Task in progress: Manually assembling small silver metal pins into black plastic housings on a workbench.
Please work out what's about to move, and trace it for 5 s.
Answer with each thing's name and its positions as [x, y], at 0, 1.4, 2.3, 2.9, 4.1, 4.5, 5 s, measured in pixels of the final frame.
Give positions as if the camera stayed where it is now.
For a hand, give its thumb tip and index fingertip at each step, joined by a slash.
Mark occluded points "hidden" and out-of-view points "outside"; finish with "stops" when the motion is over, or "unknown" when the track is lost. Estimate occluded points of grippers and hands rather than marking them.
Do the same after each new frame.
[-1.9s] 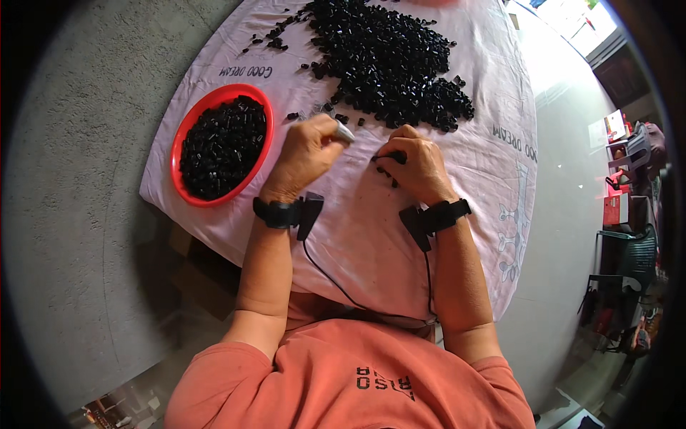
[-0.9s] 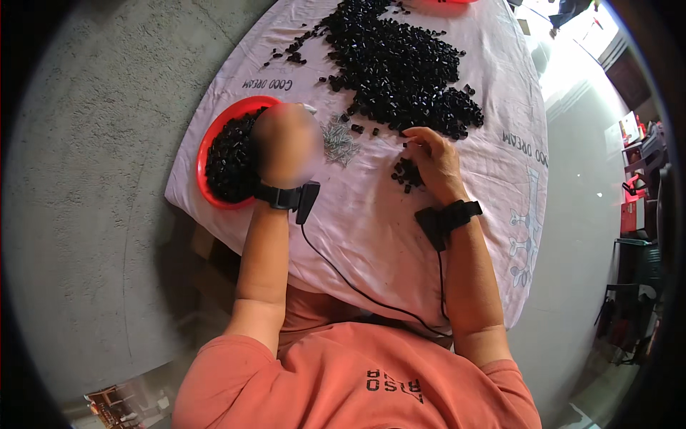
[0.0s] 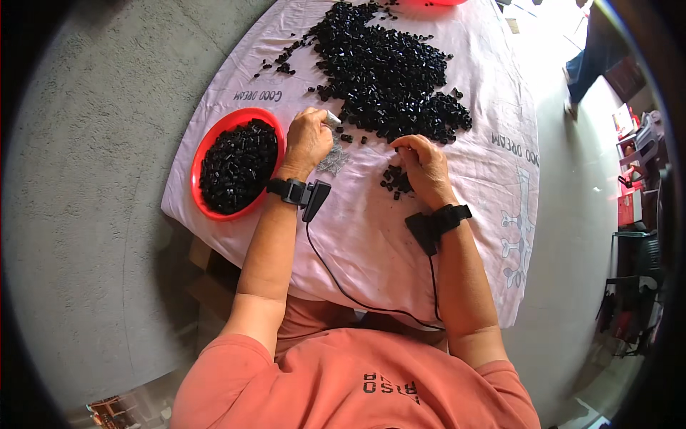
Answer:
left hand: [322, 127]/[330, 120] [337, 121]/[349, 109] [330, 128]/[347, 121] [337, 139]/[354, 132] [325, 125]/[340, 116] [326, 126]/[334, 120] [344, 163]/[347, 156]
right hand: [403, 150]/[395, 147] [403, 150]/[395, 147] [409, 146]/[400, 141] [412, 139]/[404, 134] [420, 135]/[410, 130] [415, 137]/[410, 129] [405, 142]/[404, 131]

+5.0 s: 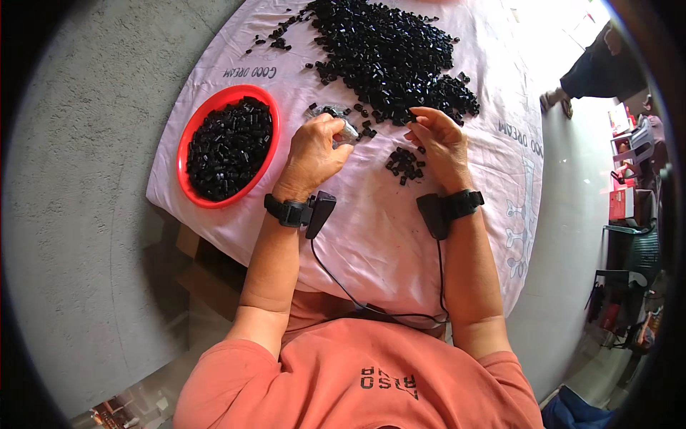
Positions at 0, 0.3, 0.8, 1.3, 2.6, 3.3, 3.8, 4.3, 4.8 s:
small black plastic housing: hidden [413, 121] [410, 122] [403, 124] [405, 126] [397, 124] [397, 128] stops
left hand: [346, 145]/[349, 138] [360, 154]/[363, 145] [367, 129]/[370, 126] [374, 119]/[378, 114] [393, 128]/[396, 123] [390, 121]/[392, 118] [390, 123]/[392, 119] [389, 123]/[388, 121] [392, 124]/[394, 121]
right hand: [411, 125]/[410, 114] [411, 126]/[409, 116] [407, 128]/[407, 117] [406, 132]/[402, 121] [411, 126]/[405, 120] [402, 131]/[398, 121] [398, 136]/[398, 115] [394, 139]/[394, 116] [395, 136]/[396, 122]

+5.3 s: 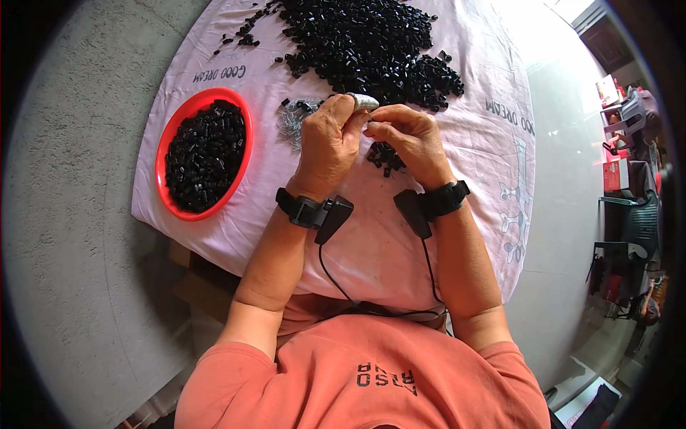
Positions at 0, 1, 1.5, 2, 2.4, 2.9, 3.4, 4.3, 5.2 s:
left hand: [365, 113]/[365, 108] [362, 111]/[365, 99] [363, 110]/[366, 98] [364, 112]/[372, 103] [366, 112]/[374, 100] [365, 116]/[371, 106] [369, 115]/[375, 108] [374, 111]/[380, 103] [382, 107]/[387, 97]
right hand: [371, 125]/[370, 118] [373, 121]/[364, 117] [373, 122]/[364, 117] [373, 121]/[366, 119] [377, 118]/[371, 117] [377, 115]/[371, 115] [383, 112]/[376, 112] [391, 107]/[385, 107] [429, 91]/[425, 91]

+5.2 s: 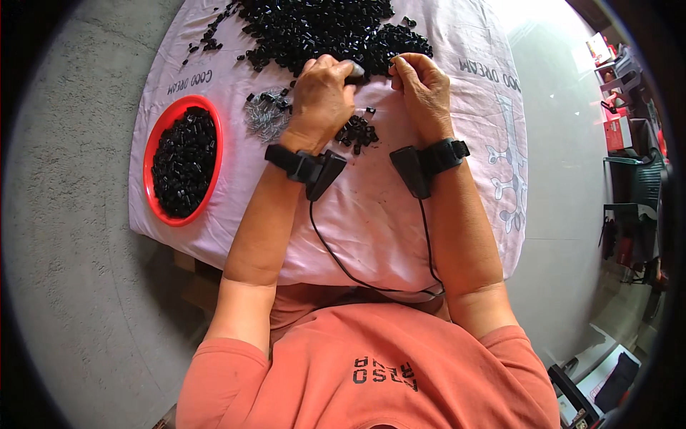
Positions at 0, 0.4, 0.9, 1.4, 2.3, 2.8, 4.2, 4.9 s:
small silver metal pin: [394, 58] [388, 61] [378, 64] [349, 81] [348, 83] hidden hidden hidden
small black plastic housing: hidden hidden hidden [337, 81] [344, 84] [345, 86] [355, 81] [354, 84]
left hand: [349, 84]/[352, 73] [343, 85]/[345, 78] [344, 88]/[341, 82] [331, 79]/[338, 69] [340, 78]/[343, 72] [340, 79]/[342, 72] [355, 98]/[352, 72] [351, 94]/[350, 72]
right hand: [394, 60]/[391, 60] [387, 62]/[384, 63] [377, 68]/[375, 69] [352, 84]/[349, 86] [349, 87]/[344, 88] [351, 88]/[345, 82] [363, 86]/[364, 76] [364, 84]/[360, 78]

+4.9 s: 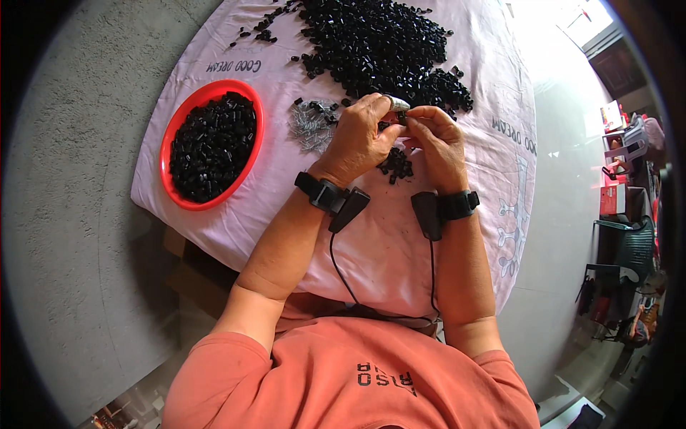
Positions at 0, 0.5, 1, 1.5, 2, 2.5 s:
right hand: [410, 120]/[407, 113] [407, 121]/[410, 122] [408, 120]/[410, 121] [407, 122]/[410, 119] [408, 119]/[406, 109] [400, 123]/[397, 102]

